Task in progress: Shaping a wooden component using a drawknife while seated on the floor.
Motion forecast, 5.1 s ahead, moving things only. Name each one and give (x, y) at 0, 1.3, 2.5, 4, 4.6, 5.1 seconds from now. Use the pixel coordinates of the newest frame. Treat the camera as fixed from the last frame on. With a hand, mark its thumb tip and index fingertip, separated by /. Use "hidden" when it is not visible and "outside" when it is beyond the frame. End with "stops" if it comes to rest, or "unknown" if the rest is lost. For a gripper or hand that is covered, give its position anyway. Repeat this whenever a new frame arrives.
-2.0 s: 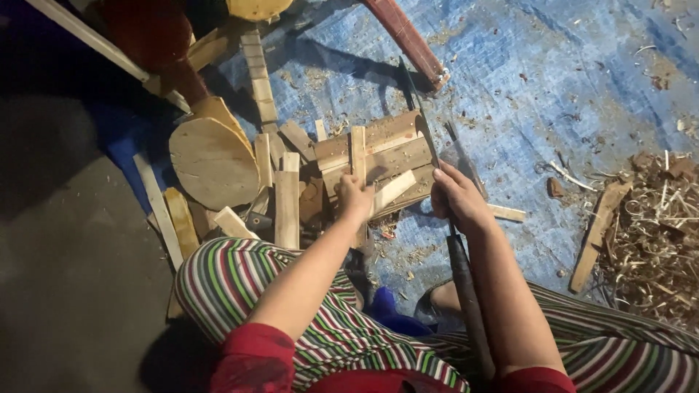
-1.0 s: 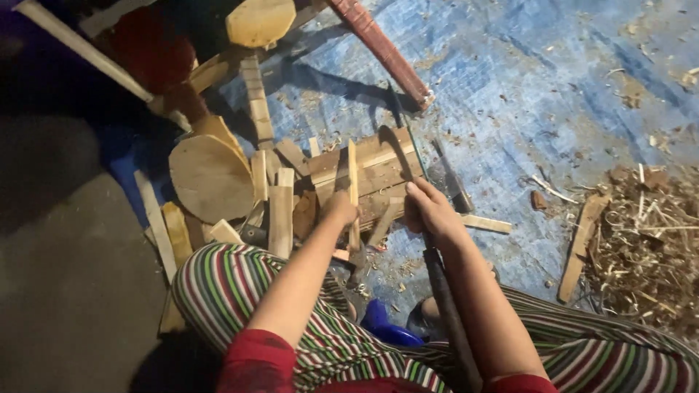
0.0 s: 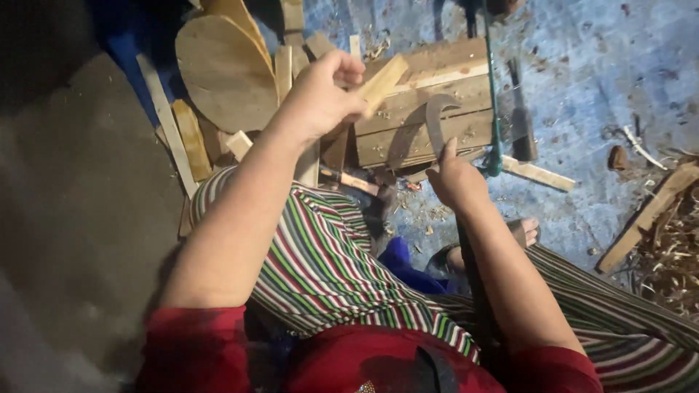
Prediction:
long-handled curved knife: (459, 207) (458, 195) (473, 206) (494, 179) stops
narrow yellowish wooden strip: (377, 87) (388, 86) (428, 59) (411, 77) (412, 104) (413, 91)
small grey square scraper: hidden hidden hidden hidden (454, 115) (366, 113)
left hand: (362, 113)/(363, 74) (351, 104)/(348, 80) (352, 86)/(364, 70) (358, 120)/(350, 89) (358, 107)/(364, 100) (352, 105)/(357, 100)
right hand: (432, 173)/(460, 141) (429, 196)/(466, 150) (475, 231)/(469, 226) (491, 205)/(499, 206) (467, 135)/(461, 113) (373, 132)/(361, 118)

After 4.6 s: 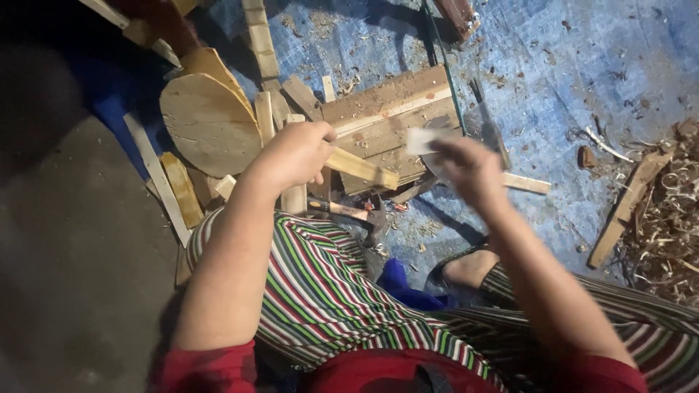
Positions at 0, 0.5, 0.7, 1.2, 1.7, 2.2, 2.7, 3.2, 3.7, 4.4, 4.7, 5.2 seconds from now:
narrow yellowish wooden strip: (352, 165) (359, 150) (344, 153) (344, 153) (346, 152) (337, 146) (345, 155) (362, 158) (351, 157) (354, 158) (360, 157) (351, 149)
small grey square scraper: (424, 142) (337, 153) (377, 142) (391, 144) (387, 145) (352, 141) (379, 146) (347, 151) (399, 153) (401, 156) (345, 148) (371, 136)
left hand: (326, 150)/(333, 141) (322, 148)/(328, 140) (321, 148)/(325, 140) (330, 164)/(322, 167) (321, 154)/(325, 148) (327, 158)/(338, 128) (332, 159)/(336, 142) (327, 156)/(338, 146) (325, 155)/(335, 145) (321, 154)/(332, 144) (321, 151)/(329, 138) (328, 157)/(342, 133)
right hand: (438, 160)/(430, 140) (346, 169)/(332, 158) (384, 160)/(377, 146) (391, 162)/(386, 146) (389, 167)/(377, 148) (363, 164)/(351, 148) (382, 167)/(379, 156) (351, 178)/(338, 154) (396, 175)/(397, 149) (400, 174)/(400, 153) (345, 182)/(342, 147) (369, 159)/(366, 127)

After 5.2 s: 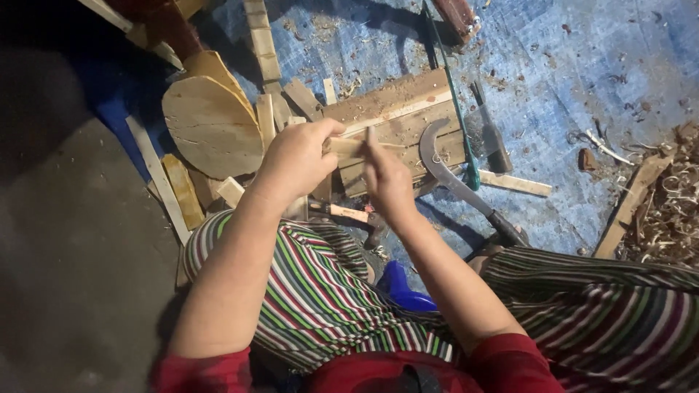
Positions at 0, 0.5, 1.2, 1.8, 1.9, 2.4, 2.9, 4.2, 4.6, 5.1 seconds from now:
narrow yellowish wooden strip: (349, 147) (347, 149) (347, 146) (358, 154) (337, 156) (346, 141) (347, 141) (322, 98) (338, 96) (356, 98)
small grey square scraper: (369, 135) (377, 139) (374, 147) (345, 140) (351, 144) (356, 134) (364, 138) (399, 144) stops
left hand: (327, 155)/(340, 132) (328, 154)/(340, 144) (329, 152)/(332, 130) (333, 148)/(335, 139) (325, 148)/(330, 144) (346, 122)/(343, 133) (340, 109)/(333, 135) (306, 110)/(301, 86) (323, 116)/(315, 87) (338, 110)/(332, 88)
right hand: (367, 158)/(364, 126) (378, 165)/(374, 140) (371, 170)/(369, 141) (345, 178)/(342, 140) (353, 174)/(347, 140) (358, 165)/(357, 132) (362, 161)/(363, 133) (388, 172)/(394, 171) (367, 140)/(369, 139) (436, 154)/(459, 145)

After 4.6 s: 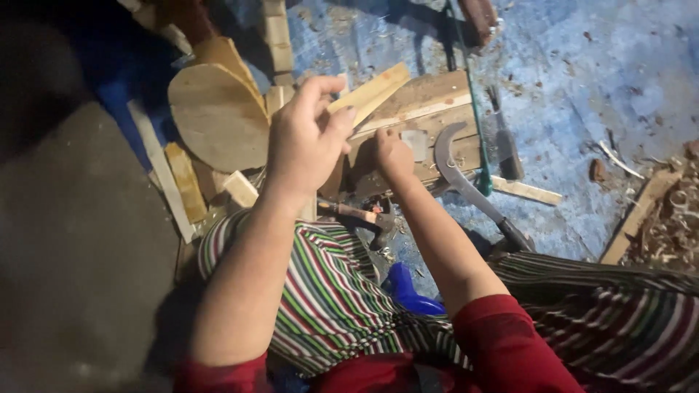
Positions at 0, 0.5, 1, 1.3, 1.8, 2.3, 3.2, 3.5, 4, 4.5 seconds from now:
narrow yellowish wooden strip: (366, 97) (384, 100) (392, 103) (423, 105) (449, 113) (352, 123) (354, 123) (354, 120) (370, 122) (367, 128)
small grey square scraper: (415, 144) (415, 144) (415, 144) (415, 144) (415, 144) (402, 147) (377, 124) (369, 112) (411, 121) (412, 136)
left hand: (348, 117)/(342, 87) (365, 112)/(359, 88) (378, 110)/(373, 88) (410, 115)/(406, 88) (428, 114)/(426, 84) (329, 94)/(327, 97) (336, 116)/(332, 120) (339, 117)/(338, 117) (343, 121)/(354, 118) (339, 128)/(345, 118)
right hand: (377, 141)/(379, 140) (446, 158)/(469, 151) (458, 154)/(463, 152) (445, 152)/(450, 151) (618, 144)/(620, 142) (399, 171)/(398, 143) (386, 138)/(378, 120) (381, 130)/(369, 105) (417, 138)/(410, 115) (418, 145)/(411, 132)

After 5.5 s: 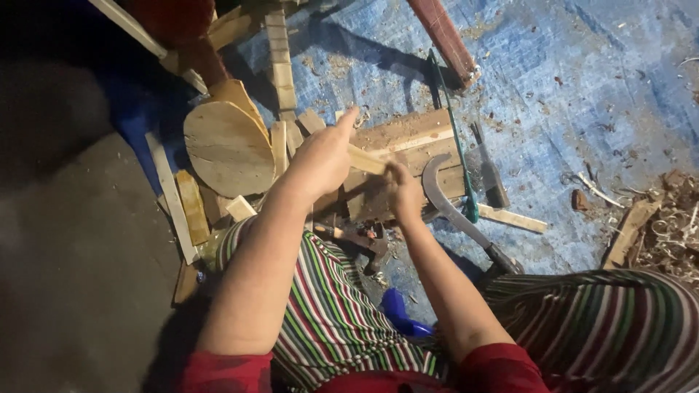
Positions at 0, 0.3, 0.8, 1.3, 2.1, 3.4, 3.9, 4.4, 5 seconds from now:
narrow yellowish wooden strip: (363, 159) (357, 153) (349, 137) (371, 128) (407, 104) (396, 91) stops
wide tapered wooden slat: hidden hidden (296, 197) (296, 197) (296, 197) (292, 181) (371, 159) (362, 170) (360, 171)
small grey square scraper: (390, 166) (392, 170) (394, 176) (397, 183) (397, 183) (397, 183) (401, 171) (395, 162) (397, 171)
left hand: (336, 152)/(351, 113) (337, 151)/(356, 114) (314, 119)/(321, 87) (325, 101)/(326, 91) (256, 180)/(256, 169) (270, 227)/(262, 216) (348, 155)/(348, 149) (359, 132)/(346, 144) (356, 127)/(342, 150)
right hand: (390, 184)/(386, 164) (366, 166)/(356, 142) (380, 190)/(388, 173) (450, 151)/(439, 140) (433, 134)/(430, 131) (395, 200)/(400, 180) (398, 186)/(403, 177) (399, 163)/(395, 155) (393, 194)/(392, 173)

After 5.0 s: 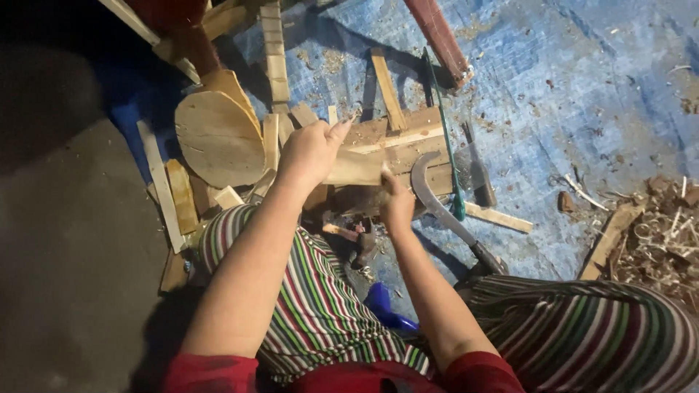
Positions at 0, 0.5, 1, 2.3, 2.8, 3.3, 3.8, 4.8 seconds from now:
wide tapered wooden slat: (349, 168) (349, 167) (348, 166) (370, 151) (358, 156) (344, 159) (363, 160) (351, 139)
small grey square scraper: (386, 169) (391, 176) (389, 176) (409, 155) (392, 161) (376, 166) (392, 159) (394, 142)
left hand: (345, 124)/(331, 147) (341, 128)/(331, 143) (334, 129)/(323, 139) (355, 137)/(368, 127) (366, 128)/(364, 125) (337, 111)/(338, 123) (367, 148)/(351, 123) (324, 129)/(319, 118)
right hand: (383, 193)/(382, 171) (394, 203)/(391, 178) (392, 204)/(392, 182) (416, 174)/(409, 158) (359, 176)/(342, 153) (381, 190)/(374, 166) (399, 177)/(393, 161) (401, 166)/(396, 148)

